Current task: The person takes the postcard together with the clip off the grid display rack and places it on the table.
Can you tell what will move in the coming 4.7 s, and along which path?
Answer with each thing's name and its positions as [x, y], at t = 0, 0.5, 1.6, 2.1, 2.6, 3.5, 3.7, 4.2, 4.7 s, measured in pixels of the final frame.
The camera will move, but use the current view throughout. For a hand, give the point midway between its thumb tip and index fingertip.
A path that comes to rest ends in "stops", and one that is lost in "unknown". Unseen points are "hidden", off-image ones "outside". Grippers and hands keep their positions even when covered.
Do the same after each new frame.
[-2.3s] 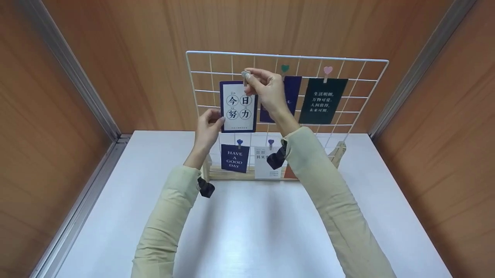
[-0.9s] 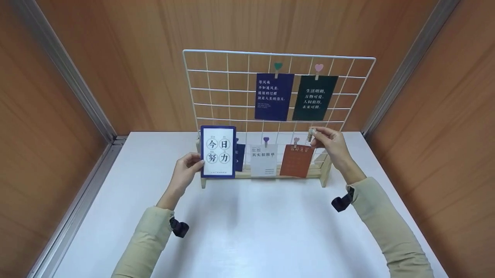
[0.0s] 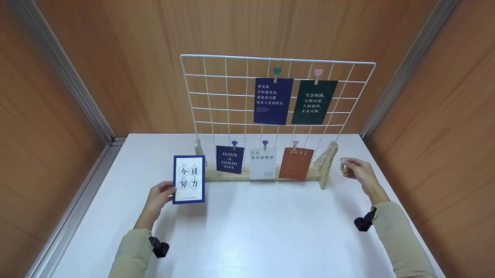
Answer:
white postcard with blue border: [189, 179] [167, 197] [159, 211] stops
white heart clip: [343, 164] [356, 179] [362, 198] [360, 201] stops
left hand: [172, 186] [153, 195] [139, 212] [136, 212] unknown
right hand: [340, 162] [352, 176] [359, 194] [359, 200] [364, 196] [359, 154] [353, 146] [340, 128] [328, 119]

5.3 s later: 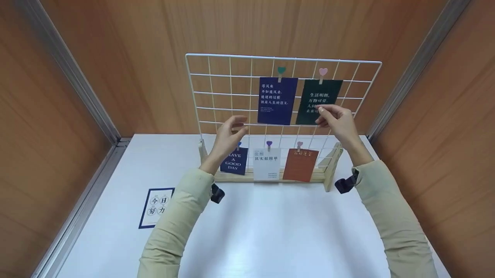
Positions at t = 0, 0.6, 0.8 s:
left hand: [244, 123] [250, 116] [251, 115]
right hand: [315, 109] [297, 90] [293, 85]

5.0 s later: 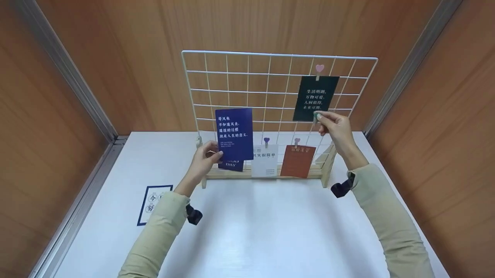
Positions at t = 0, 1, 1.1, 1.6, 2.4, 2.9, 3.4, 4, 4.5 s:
blue postcard with Chinese text: hidden [193, 185] [190, 190] [184, 198] [186, 203] stops
green heart clip: hidden [345, 162] [347, 168] [358, 189] [356, 201] [354, 203] stops

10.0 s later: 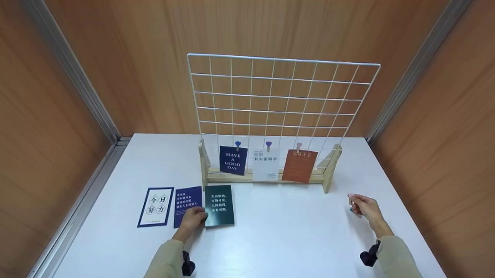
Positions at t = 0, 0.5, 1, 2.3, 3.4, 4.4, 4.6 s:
pink heart clip: [350, 200] [350, 211] [348, 212] hidden [348, 212] stops
left hand: [202, 212] [202, 214] [199, 209] [212, 164] [216, 155] stops
right hand: [347, 197] [347, 209] [345, 211] [297, 156] [246, 147] [236, 143] [235, 143]

